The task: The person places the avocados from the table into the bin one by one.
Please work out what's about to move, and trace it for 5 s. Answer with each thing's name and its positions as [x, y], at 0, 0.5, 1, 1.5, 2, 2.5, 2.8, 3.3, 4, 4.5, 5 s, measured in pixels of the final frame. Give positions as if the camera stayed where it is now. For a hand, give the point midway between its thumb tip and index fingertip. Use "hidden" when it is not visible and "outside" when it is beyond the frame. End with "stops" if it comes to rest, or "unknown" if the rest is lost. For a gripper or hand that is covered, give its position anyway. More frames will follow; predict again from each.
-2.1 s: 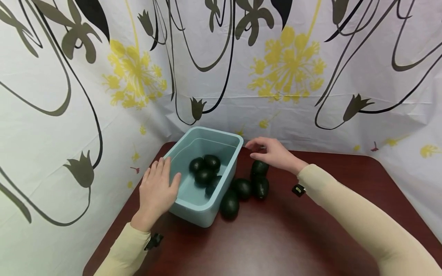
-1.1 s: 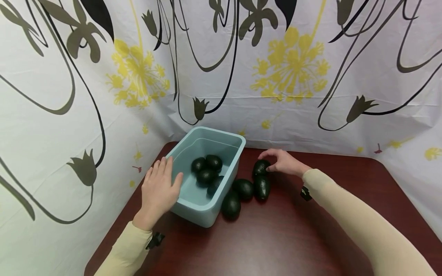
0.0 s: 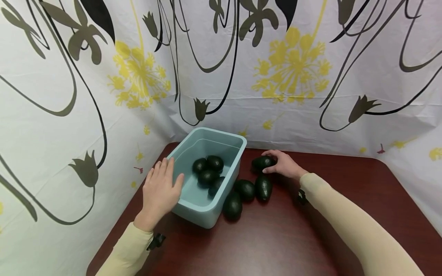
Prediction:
dark green avocado: [264, 163] [268, 160] [267, 160] [265, 159] [262, 159] [260, 153] [258, 153] [251, 151] [231, 150] [216, 154] [210, 164]
right hand: [267, 163] [271, 159] [270, 159] [269, 158] [267, 158] [266, 152] [264, 150] [258, 148] [237, 146] [221, 151] [212, 164]

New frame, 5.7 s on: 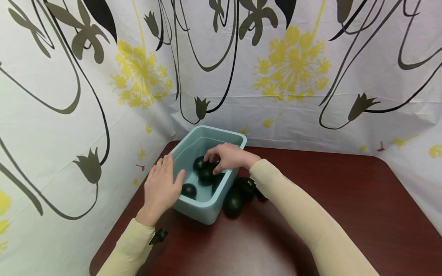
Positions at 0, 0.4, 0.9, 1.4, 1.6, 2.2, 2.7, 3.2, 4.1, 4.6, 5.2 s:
dark green avocado: [261, 192] [261, 192] [261, 192] [261, 192] [261, 192] [261, 192] [261, 192] [261, 183] [260, 179] [265, 180] [273, 170]
right hand: [213, 167] [211, 160] [232, 151] [253, 149] [258, 153] [263, 166] [266, 175] [265, 182] [263, 177] [270, 176] [275, 167]

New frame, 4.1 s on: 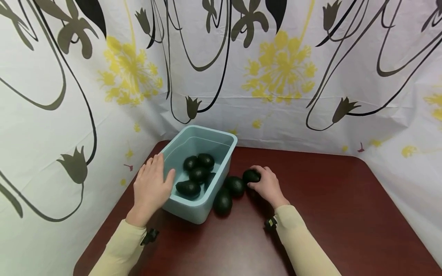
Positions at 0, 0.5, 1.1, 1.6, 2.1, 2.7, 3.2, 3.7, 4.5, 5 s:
dark green avocado: [252, 177] [257, 178] [264, 167] [265, 160] [262, 154] [243, 148] [225, 147] [209, 155] [200, 168] [201, 174]
right hand: [253, 176] [260, 175] [265, 166] [266, 159] [262, 154] [244, 148] [225, 146] [208, 155] [201, 170] [204, 175]

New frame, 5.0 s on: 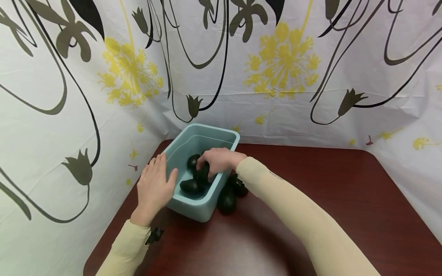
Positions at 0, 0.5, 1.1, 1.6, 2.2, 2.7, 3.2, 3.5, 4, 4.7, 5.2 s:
dark green avocado: [202, 173] hidden hidden hidden [195, 197] stops
dark green avocado: [238, 186] [238, 186] [238, 186] [238, 186] [238, 186] [238, 186] [239, 183] [240, 182] [240, 178] [243, 176] [246, 175]
right hand: [206, 174] [201, 161] [222, 150] [239, 154] [248, 163] [246, 176] [244, 183] [245, 182] [245, 178] [248, 173] [252, 173]

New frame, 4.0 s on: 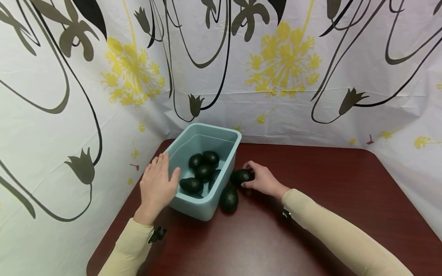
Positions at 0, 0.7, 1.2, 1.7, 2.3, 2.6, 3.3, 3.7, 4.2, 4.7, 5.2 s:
dark green avocado: [242, 177] [246, 175] [249, 173] [251, 171] [252, 163] [252, 159] [239, 152] [228, 153] [212, 155] [201, 163] [201, 175]
right hand: [246, 177] [249, 173] [254, 172] [257, 169] [259, 161] [259, 157] [247, 152] [235, 151] [217, 154] [204, 163] [204, 173]

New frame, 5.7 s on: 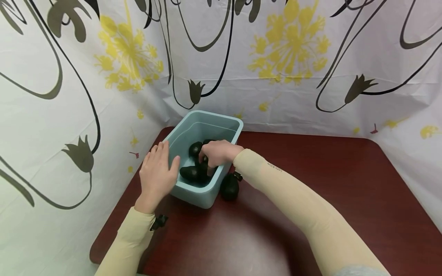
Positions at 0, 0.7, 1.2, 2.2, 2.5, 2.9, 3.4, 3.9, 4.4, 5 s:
dark green avocado: [229, 188] [229, 188] [229, 188] [229, 188] [229, 188] [229, 188] [229, 188] [228, 191] [236, 184] [242, 177]
right hand: [207, 168] [200, 159] [204, 156] [241, 147] [245, 153] [243, 163] [239, 180] [228, 191] [238, 184] [244, 177]

